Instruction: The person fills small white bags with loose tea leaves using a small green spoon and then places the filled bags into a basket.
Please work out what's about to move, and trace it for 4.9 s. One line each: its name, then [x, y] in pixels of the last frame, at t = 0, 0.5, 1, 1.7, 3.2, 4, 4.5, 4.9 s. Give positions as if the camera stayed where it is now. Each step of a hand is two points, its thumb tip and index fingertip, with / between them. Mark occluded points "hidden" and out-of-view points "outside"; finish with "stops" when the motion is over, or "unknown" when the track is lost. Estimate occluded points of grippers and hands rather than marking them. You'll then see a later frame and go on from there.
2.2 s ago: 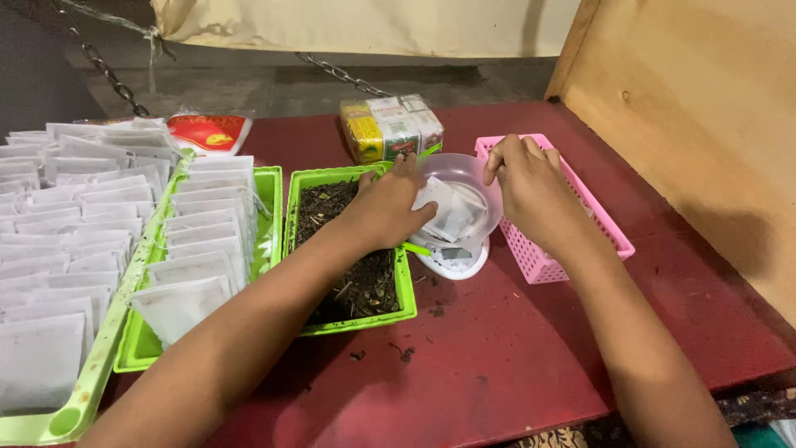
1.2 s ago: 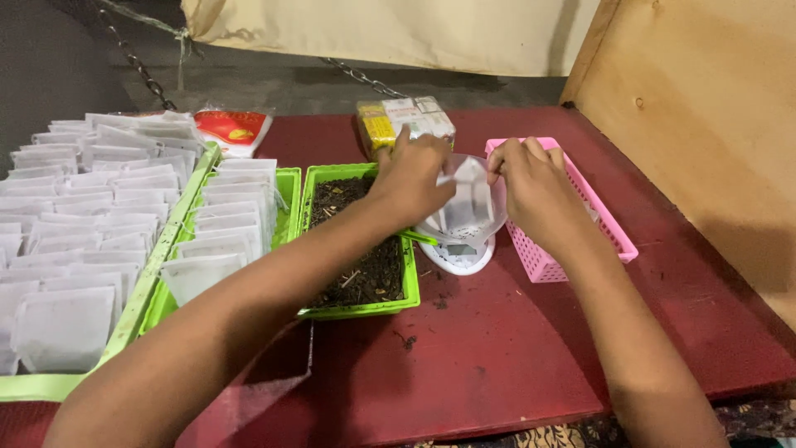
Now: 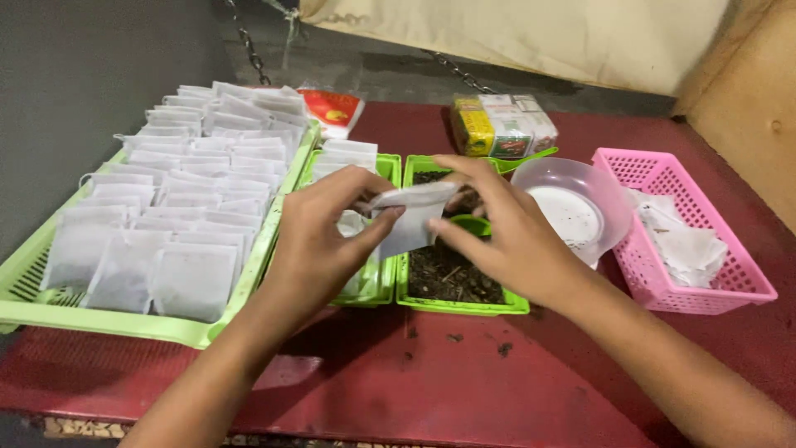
white tea bag: [410, 215] [380, 160] [366, 175] [384, 184] [397, 175] stops
left hand: [400, 210]/[391, 202] [367, 204]/[351, 182] [373, 233]/[359, 216] [366, 222]/[349, 214] [385, 232]/[370, 213] [379, 222]/[358, 213] [454, 246]/[456, 230] [675, 233]/[668, 215]
right hand: [434, 226]/[435, 160] [408, 148]/[386, 145] [377, 160]/[374, 159] [399, 158]/[387, 162] [453, 189]/[446, 174] [415, 170]/[386, 155] [683, 174]/[682, 186] [686, 235]/[674, 254]

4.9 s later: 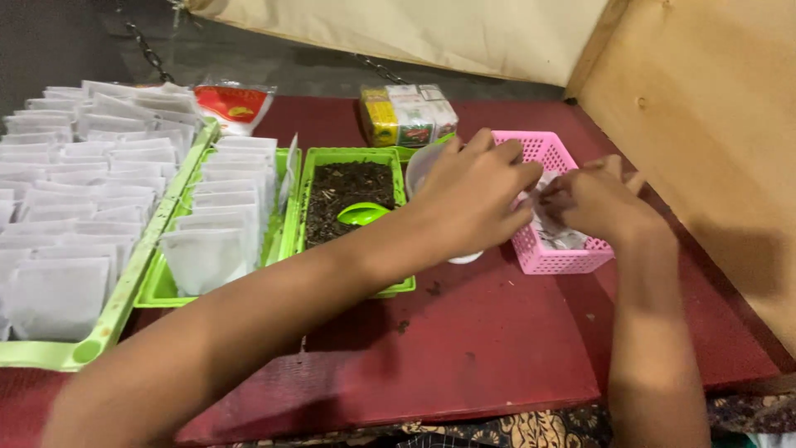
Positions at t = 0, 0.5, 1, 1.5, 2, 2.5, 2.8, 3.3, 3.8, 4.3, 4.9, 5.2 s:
white tea bag: hidden hidden hidden [548, 195] [555, 177] [543, 130] [505, 115] [361, 183] [332, 193] [347, 214] [358, 231] [355, 236]
white tea bag: hidden hidden hidden hidden [568, 209] [565, 192] stops
left hand: [527, 202]/[522, 186] [536, 182]/[537, 171] [533, 169]/[535, 159] [533, 178]/[527, 165] [534, 176]/[535, 164] [521, 120]/[527, 119] [496, 117]/[496, 109] [346, 185]/[359, 155] [326, 228]/[342, 211] [362, 263]/[353, 189] [361, 256]/[372, 194] [374, 275]/[369, 189]
right hand: [557, 204]/[552, 223] [571, 162]/[565, 156] [570, 202]/[571, 193] [557, 193]/[561, 191] [576, 158]/[562, 156] [591, 155]/[584, 143] [588, 145]/[568, 126] [409, 208]/[380, 194] [390, 231]/[363, 218] [396, 230]/[386, 225] [385, 236]/[375, 222] [381, 238]/[373, 234]

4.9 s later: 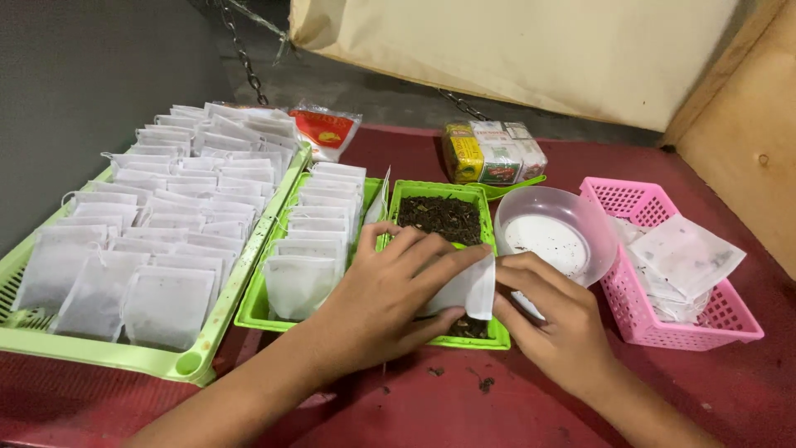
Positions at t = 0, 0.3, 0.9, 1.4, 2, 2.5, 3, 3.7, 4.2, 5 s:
white tea bag: [463, 284] [458, 288] [462, 283] [461, 295] [460, 284] [471, 277] [473, 279] [438, 274] [432, 268] [430, 263]
small green spoon: [450, 251] [450, 251] [450, 251] [450, 251] hidden hidden hidden [491, 263] [478, 240] [476, 245]
left hand: [462, 310]/[487, 249] [471, 331]/[482, 243] [434, 313]/[484, 234] [445, 313]/[476, 268] [447, 305]/[478, 236] [452, 290]/[486, 228] [448, 315]/[488, 241] [438, 299]/[447, 240] [415, 273]/[443, 235] [407, 273]/[440, 226]
right hand: [490, 293]/[481, 276] [487, 295]/[478, 289] [493, 287]/[482, 277] [491, 304]/[486, 296] [488, 287]/[472, 276] [492, 302]/[495, 260] [480, 296]/[483, 272] [499, 275]/[523, 266] [497, 262]/[498, 250] [498, 262]/[496, 255]

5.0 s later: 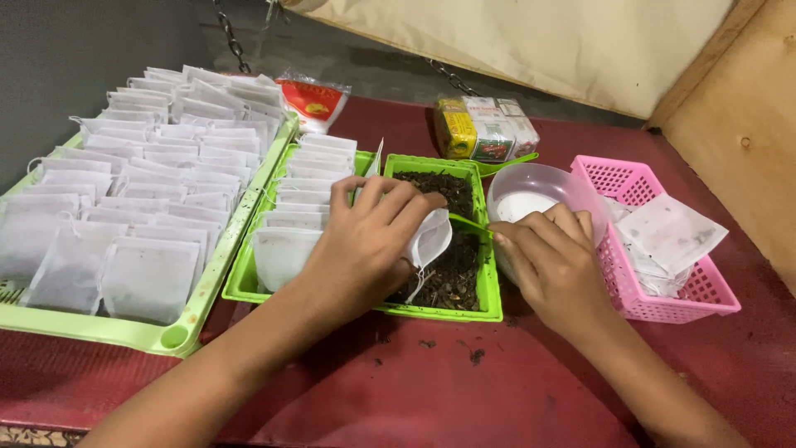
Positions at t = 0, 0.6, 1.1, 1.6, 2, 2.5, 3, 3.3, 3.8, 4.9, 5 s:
small green spoon: [469, 224] [482, 238] [488, 237] [492, 228] [492, 230] [495, 224] [492, 226] [493, 224] [490, 228] [476, 249] [467, 251]
left hand: [404, 249]/[439, 201] [418, 255]/[448, 204] [412, 257]/[436, 194] [412, 261]/[436, 188] [414, 258]/[436, 190] [413, 259]/[434, 191] [408, 258]/[431, 190] [407, 262]/[430, 188] [406, 264]/[429, 194] [423, 267]/[431, 213] [421, 268]/[433, 219]
right hand: [496, 238]/[493, 232] [496, 246]/[495, 234] [510, 234]/[506, 235] [519, 228]/[517, 220] [510, 235]/[511, 227] [509, 233]/[520, 235] [509, 233]/[517, 240] [506, 233]/[515, 234] [507, 230]/[522, 246] [510, 260]/[508, 239] [491, 269]/[492, 247]

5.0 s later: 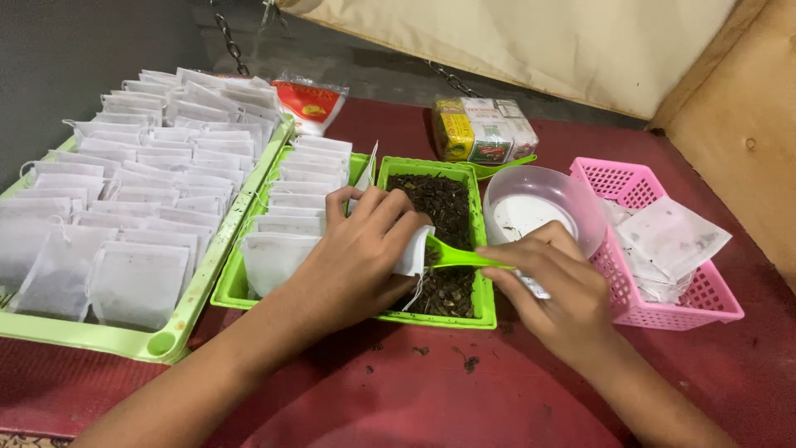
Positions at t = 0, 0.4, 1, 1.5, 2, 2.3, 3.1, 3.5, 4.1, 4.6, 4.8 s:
white tea bag: [413, 251] [417, 270] [405, 231] [412, 251] [438, 243] [451, 234] [446, 228] [443, 219] [460, 231] [463, 244] [454, 248]
small green spoon: [458, 256] [445, 271] [486, 206] [468, 256] hidden hidden hidden hidden hidden hidden hidden
left hand: [412, 273]/[423, 224] [410, 276]/[423, 249] [415, 229]/[431, 223] [424, 242]/[460, 235] [437, 251]/[449, 201] [445, 281]/[449, 263] [439, 256]/[437, 261] [438, 255]/[434, 261] [437, 249]/[430, 263] [445, 261]/[433, 269] [450, 276]/[443, 272]
right hand: [482, 275]/[483, 252] [480, 288]/[471, 272] [521, 231]/[537, 255] [492, 264]/[503, 243] [473, 276]/[465, 254] [482, 274]/[503, 246] [479, 266]/[489, 253] [484, 264]/[492, 249] [476, 276]/[504, 252] [478, 277]/[508, 267] [474, 285]/[501, 267]

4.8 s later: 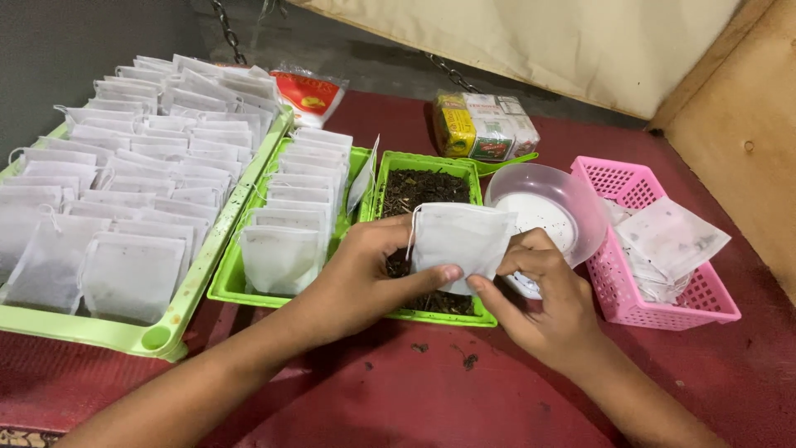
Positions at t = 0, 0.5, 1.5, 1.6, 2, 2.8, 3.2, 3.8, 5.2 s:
white tea bag: [460, 245] [460, 241] [458, 250] [460, 250] [453, 252] [459, 258] [455, 255] [496, 241] [548, 205]
left hand: [456, 274]/[449, 269] [460, 282]/[461, 255] [456, 278]/[464, 262] [457, 277]/[464, 262] [457, 272]/[451, 267] [456, 276]/[451, 267] [461, 277]/[456, 266] [507, 252]/[496, 250] [541, 203]/[554, 166]
right hand: [478, 283]/[507, 266] [475, 284]/[505, 269] [474, 287]/[494, 264] [477, 283]/[495, 264] [476, 279]/[491, 263] [478, 282]/[495, 267] [480, 280]/[498, 268] [531, 251]/[530, 248] [575, 219]/[561, 222]

